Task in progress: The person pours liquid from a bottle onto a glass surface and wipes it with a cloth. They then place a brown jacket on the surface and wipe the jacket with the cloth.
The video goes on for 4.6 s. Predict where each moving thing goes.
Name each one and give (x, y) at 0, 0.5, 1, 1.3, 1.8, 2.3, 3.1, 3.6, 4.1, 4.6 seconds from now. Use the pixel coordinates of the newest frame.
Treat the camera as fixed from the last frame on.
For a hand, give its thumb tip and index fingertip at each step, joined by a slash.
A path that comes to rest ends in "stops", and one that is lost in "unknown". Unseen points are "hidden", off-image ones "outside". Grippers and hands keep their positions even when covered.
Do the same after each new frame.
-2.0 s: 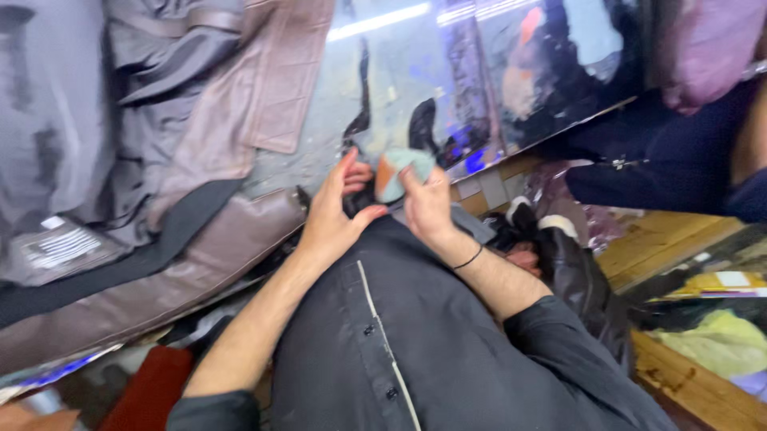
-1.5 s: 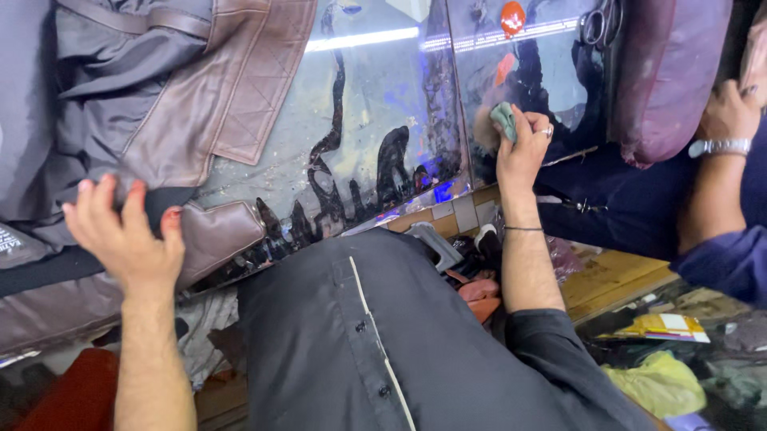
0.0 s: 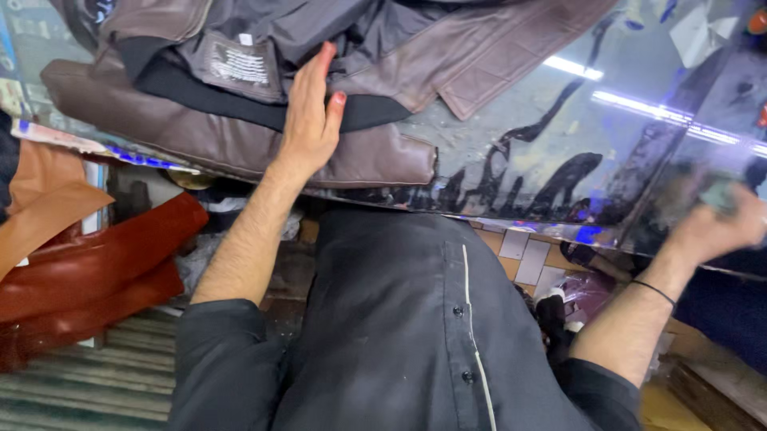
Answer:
green sponge cloth with orange stain: (719, 195) (683, 185) (448, 108) (464, 93) (475, 116) (419, 100) (484, 148) (444, 141) (419, 104) (456, 123)
brown leather jacket: (270, 60) (280, 38) (294, 25) (286, 22) (289, 15) (286, 26) (282, 35) (289, 58) (288, 65) (297, 58)
left hand: (339, 92)/(323, 45) (377, 110)/(391, 83) (407, 147)/(404, 42) (401, 148)/(395, 43) (387, 94)/(380, 79) (387, 74)/(393, 66) (381, 105)/(380, 82) (381, 95)/(381, 87) (377, 89)/(387, 82) (380, 92)/(392, 78)
right hand: (724, 190)/(733, 175) (673, 174)/(685, 168) (474, 119)/(470, 90) (476, 110)/(471, 78) (483, 123)/(489, 105) (439, 109)/(425, 89) (486, 150)/(504, 132) (436, 139)/(450, 126) (414, 119)/(398, 97) (467, 132)/(450, 113)

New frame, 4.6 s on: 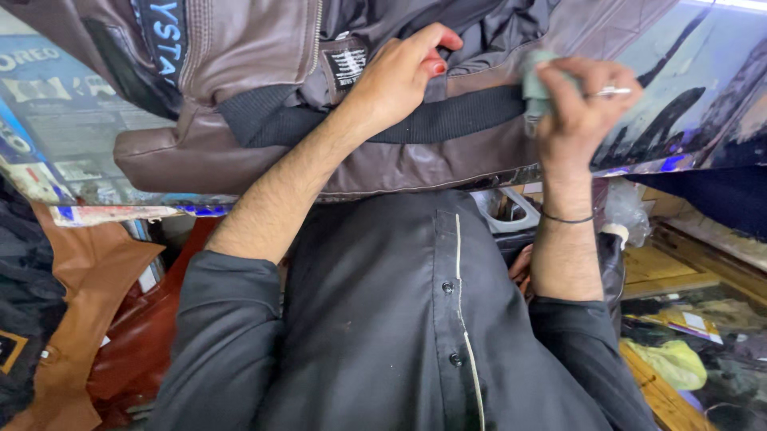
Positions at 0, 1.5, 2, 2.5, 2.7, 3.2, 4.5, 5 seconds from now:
green sponge cloth with orange stain: (543, 84) hidden (562, 23) (661, 76) (604, 69) (595, 82) (491, 169) (458, 181)
brown leather jacket: (348, 50) outside outside outside outside outside outside outside
left hand: (441, 63)/(454, 44) (497, 39)/(486, 29) (516, 3)/outside (506, 3)/outside outside (348, 89)/(348, 72) outside outside

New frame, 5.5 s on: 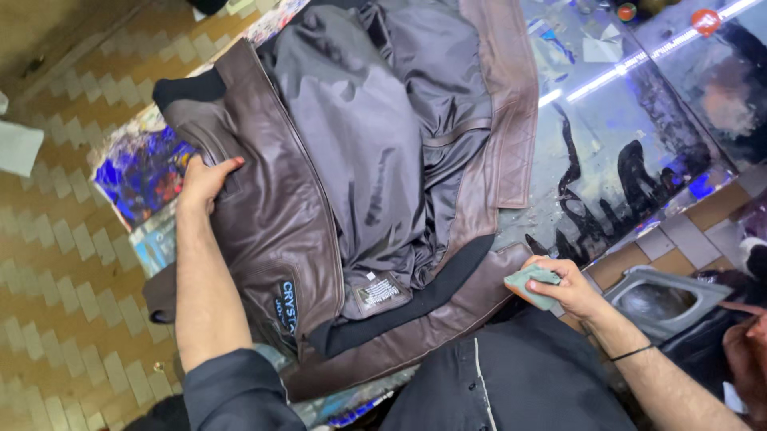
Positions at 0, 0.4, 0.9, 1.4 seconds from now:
green sponge cloth with orange stain: (533, 285) (527, 176) (559, 59) (556, 63)
brown leather jacket: (360, 186) (328, 154) (333, 169) (365, 204)
left hand: (236, 156)/(211, 151) (48, 148)/(48, 138) (278, 326)/(265, 334) (396, 267)/(370, 274)
right hand: (527, 286)/(522, 281) (528, 172)/(525, 163) (551, 53)/(551, 47) (551, 56)/(551, 47)

